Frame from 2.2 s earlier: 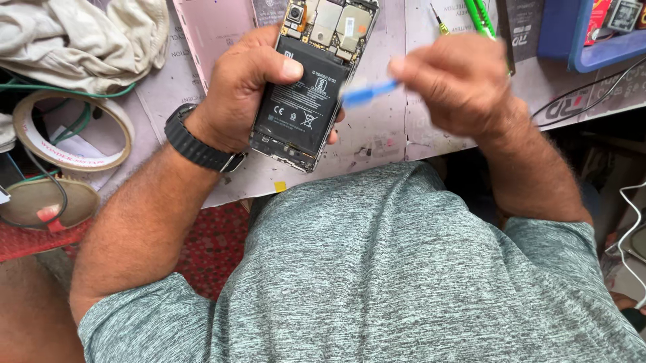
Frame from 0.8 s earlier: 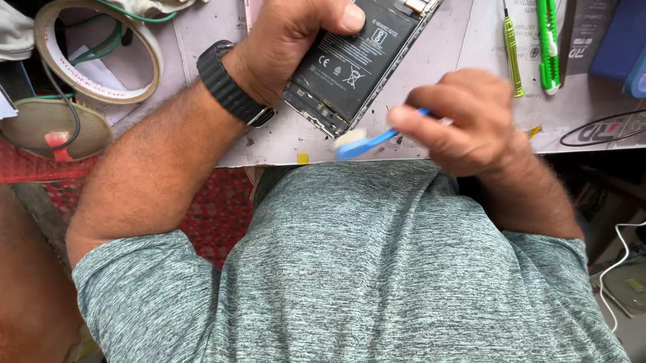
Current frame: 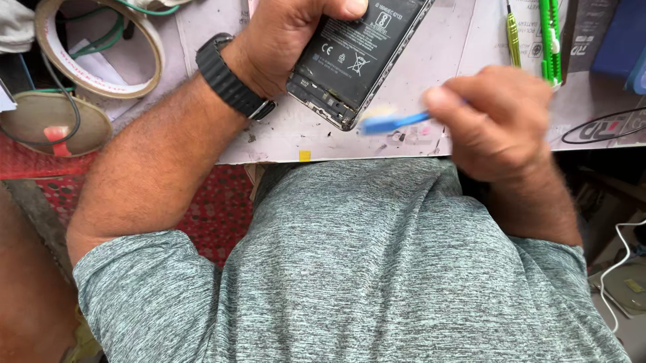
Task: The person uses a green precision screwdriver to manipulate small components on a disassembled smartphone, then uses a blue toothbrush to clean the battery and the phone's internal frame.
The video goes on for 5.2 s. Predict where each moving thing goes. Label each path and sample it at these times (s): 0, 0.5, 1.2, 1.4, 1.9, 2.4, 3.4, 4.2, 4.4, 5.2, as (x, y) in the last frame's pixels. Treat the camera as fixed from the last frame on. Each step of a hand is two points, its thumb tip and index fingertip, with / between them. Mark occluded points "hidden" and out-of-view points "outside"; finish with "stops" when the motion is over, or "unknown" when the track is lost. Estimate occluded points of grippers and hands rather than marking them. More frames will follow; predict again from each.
opened smartphone with black battery: (363, 36) (362, 21) (354, 16) (354, 13) (359, 21) (381, 33) (395, 31) (405, 33) (403, 32) (383, 22)
blue toothbrush: (429, 115) (468, 95) (417, 105) (426, 96) (421, 106) (497, 40) outside outside outside (465, 41)
left hand: (353, 8)/(363, 12) (356, 13)/(359, 16) (360, 13)/(359, 16) (366, 17)/(361, 20) (374, 36)/(381, 2) (379, 79)/outside (399, 71)/(432, 15) (394, 68)/(431, 26) (401, 60)/(429, 24) outside
right hand: (430, 97)/(419, 88) (465, 85)/(470, 70) (423, 100)/(404, 94) (432, 97)/(416, 87) (432, 99)/(410, 96) (497, 40)/(498, 23) outside (506, 15)/outside outside (473, 43)/(469, 25)

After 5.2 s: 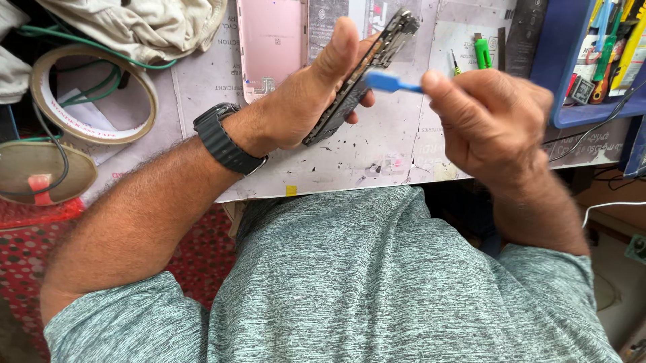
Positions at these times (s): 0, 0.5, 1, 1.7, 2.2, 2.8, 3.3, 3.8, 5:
opened smartphone with black battery: (361, 77) (374, 61) (383, 62) (356, 67) (337, 69) (325, 62) (332, 61) (362, 69) (375, 21)
blue toothbrush: (426, 91) (418, 54) (416, 55) (448, 40) (370, 120) (366, 129) (378, 128) (448, 104) hidden
pink phone back cover: (275, 35) (275, 35) (275, 35) (275, 35) (275, 35) (275, 35) (275, 35) (275, 35) (289, 44)
left hand: (337, 41)/(394, 58) (353, 123)/(383, 15) (360, 129)/(377, 15) (371, 71)/(370, 22) (309, 24)/(367, 48) (301, 13)/(345, 37) (329, 24)/(369, 34) (356, 61)/(375, 48) (294, 33)/outside
right hand: (432, 92)/(428, 80) (371, 98)/(413, 15) (375, 96)/(417, 7) (419, 69)/(454, 16) (372, 118)/(353, 97) (377, 122)/(356, 113) (387, 122)/(371, 111) (442, 109)/(449, 94) (387, 24)/(397, 51)

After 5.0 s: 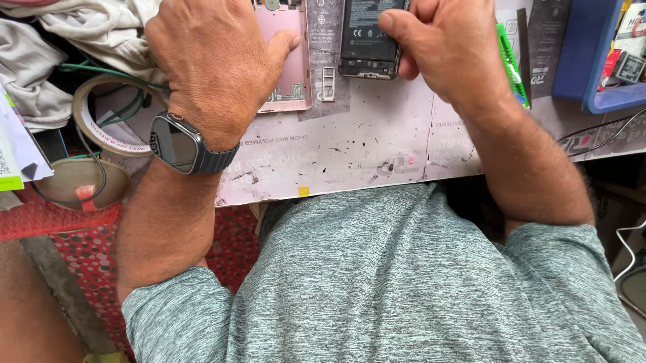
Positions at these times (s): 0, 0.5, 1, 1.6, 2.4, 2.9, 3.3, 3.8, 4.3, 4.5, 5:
opened smartphone with black battery: (373, 15) (385, 1) outside stops
blue toothbrush: hidden hidden hidden (467, 54) (434, 49) (450, 51) (450, 53) (470, 56) (450, 72) (457, 64) (456, 74)
pink phone back cover: (283, 52) (289, 57) (259, 64) (355, 67) (350, 77) (353, 81) (350, 80) (353, 86) (356, 90) stops
left hand: (291, 38)/(234, 4) (315, 43)/(256, 20) (269, 39)/(266, 20) (333, 83)/(379, 3) (338, 71)/(375, 58) (340, 84)/(385, 72) (338, 89)/(384, 76) (342, 93)/(389, 86) (346, 96)/(389, 94) stops

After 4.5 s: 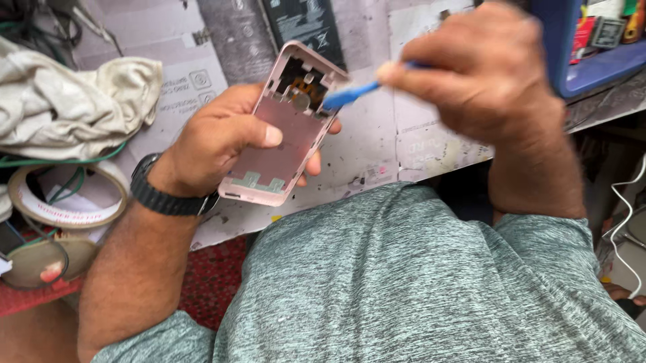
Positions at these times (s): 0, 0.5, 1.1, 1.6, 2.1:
blue toothbrush: (388, 80) (386, 92) (392, 86) (396, 83) (366, 56)
pink phone back cover: (284, 124) (287, 126) (284, 141) (287, 140) (288, 126)
left hand: (270, 139)/(319, 122) (272, 138)/(322, 121) (274, 151)/(328, 114) (274, 154)/(327, 57) (278, 103)/(335, 59)
right hand: (401, 78)/(380, 81) (391, 73)/(372, 79) (398, 79)/(383, 87) (411, 76)/(386, 69) (397, 60)/(366, 46)

